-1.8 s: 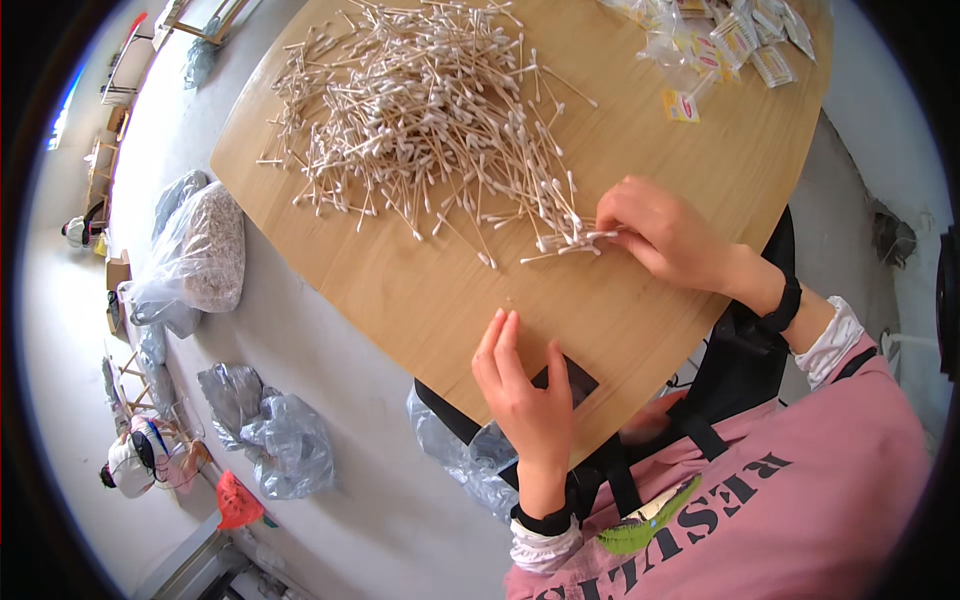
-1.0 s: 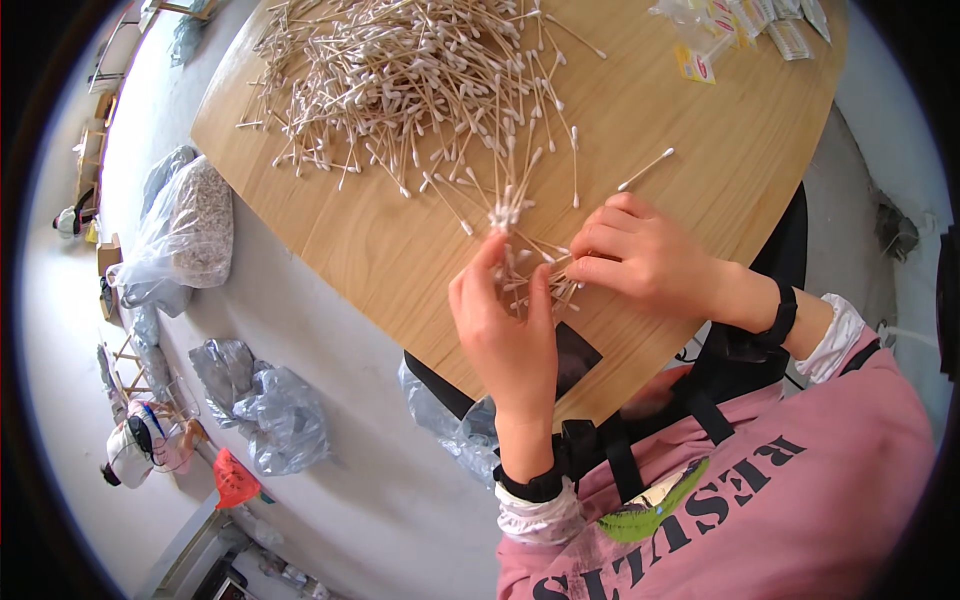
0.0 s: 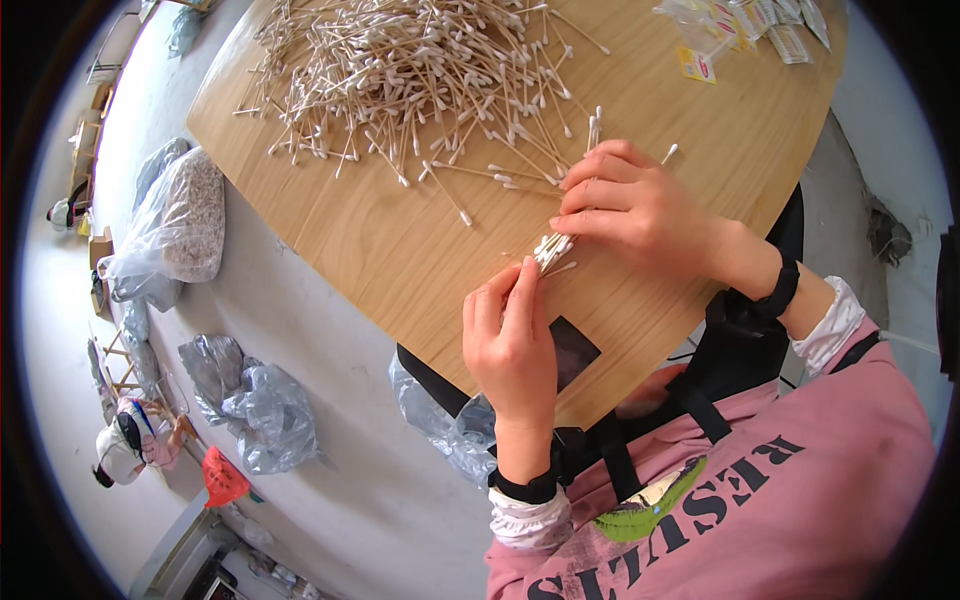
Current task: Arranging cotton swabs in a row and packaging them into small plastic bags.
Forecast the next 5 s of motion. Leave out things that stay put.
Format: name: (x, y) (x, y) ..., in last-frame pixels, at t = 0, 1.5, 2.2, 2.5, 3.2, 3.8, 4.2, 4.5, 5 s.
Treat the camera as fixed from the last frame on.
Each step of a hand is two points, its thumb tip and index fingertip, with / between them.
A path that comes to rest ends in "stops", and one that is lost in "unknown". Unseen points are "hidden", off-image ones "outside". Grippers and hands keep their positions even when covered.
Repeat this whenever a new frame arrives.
small bunch of cotton swabs: (555, 249) (536, 270) (570, 286) (582, 313) (578, 308) (584, 305) (604, 322) (572, 277) (572, 281)
loose cluster of cotton swabs: hidden (550, 151) (557, 173) (541, 156) (558, 134) stops
left hand: (534, 283)/(531, 263) (546, 323)/(515, 275) (652, 299)/(553, 259) (675, 336)/(590, 283) (522, 354)/(522, 350) (583, 318)/(534, 279) (673, 351)/(578, 314) (649, 311)/(542, 267) (649, 306)/(547, 268)
right hand: (588, 232)/(570, 223) (810, 210)/(804, 202) (591, 177)/(559, 162) (575, 160)/(550, 154) (620, 294)/(610, 286) (650, 271)/(640, 252) (671, 243)/(657, 235) (665, 245)/(655, 236) (599, 265)/(611, 260)

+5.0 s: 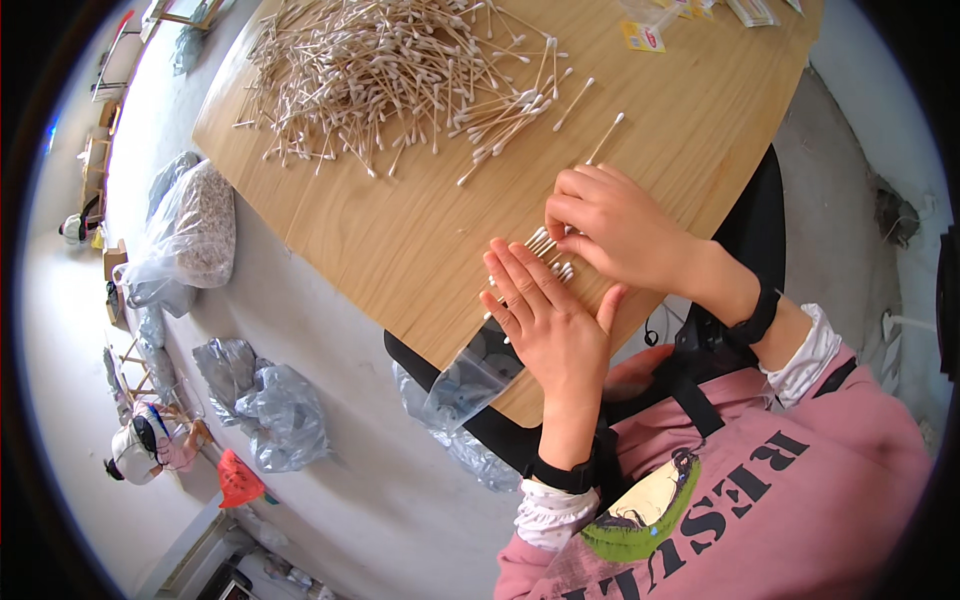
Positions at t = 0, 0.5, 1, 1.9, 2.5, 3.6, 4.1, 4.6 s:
small bunch of cotton swabs: (540, 258) (541, 263) (544, 261) (542, 276) stops
single cotton swab: (555, 243) (713, 165) hidden hidden hidden hidden hidden hidden
left hand: (624, 282)/(512, 246) (618, 290)/(507, 252) (612, 311)/(508, 257) (481, 372)/(443, 318) (479, 359)/(445, 296) (660, 317)/(563, 272) (660, 325)/(572, 281) (660, 318)/(560, 275)
right hand: (563, 240)/(572, 233) (753, 182)/(749, 175) (801, 173)/(798, 158) (605, 221)/(576, 185) (596, 243)/(551, 200) (562, 258)/(562, 252) (551, 257)/(553, 248) (556, 261)/(556, 242)

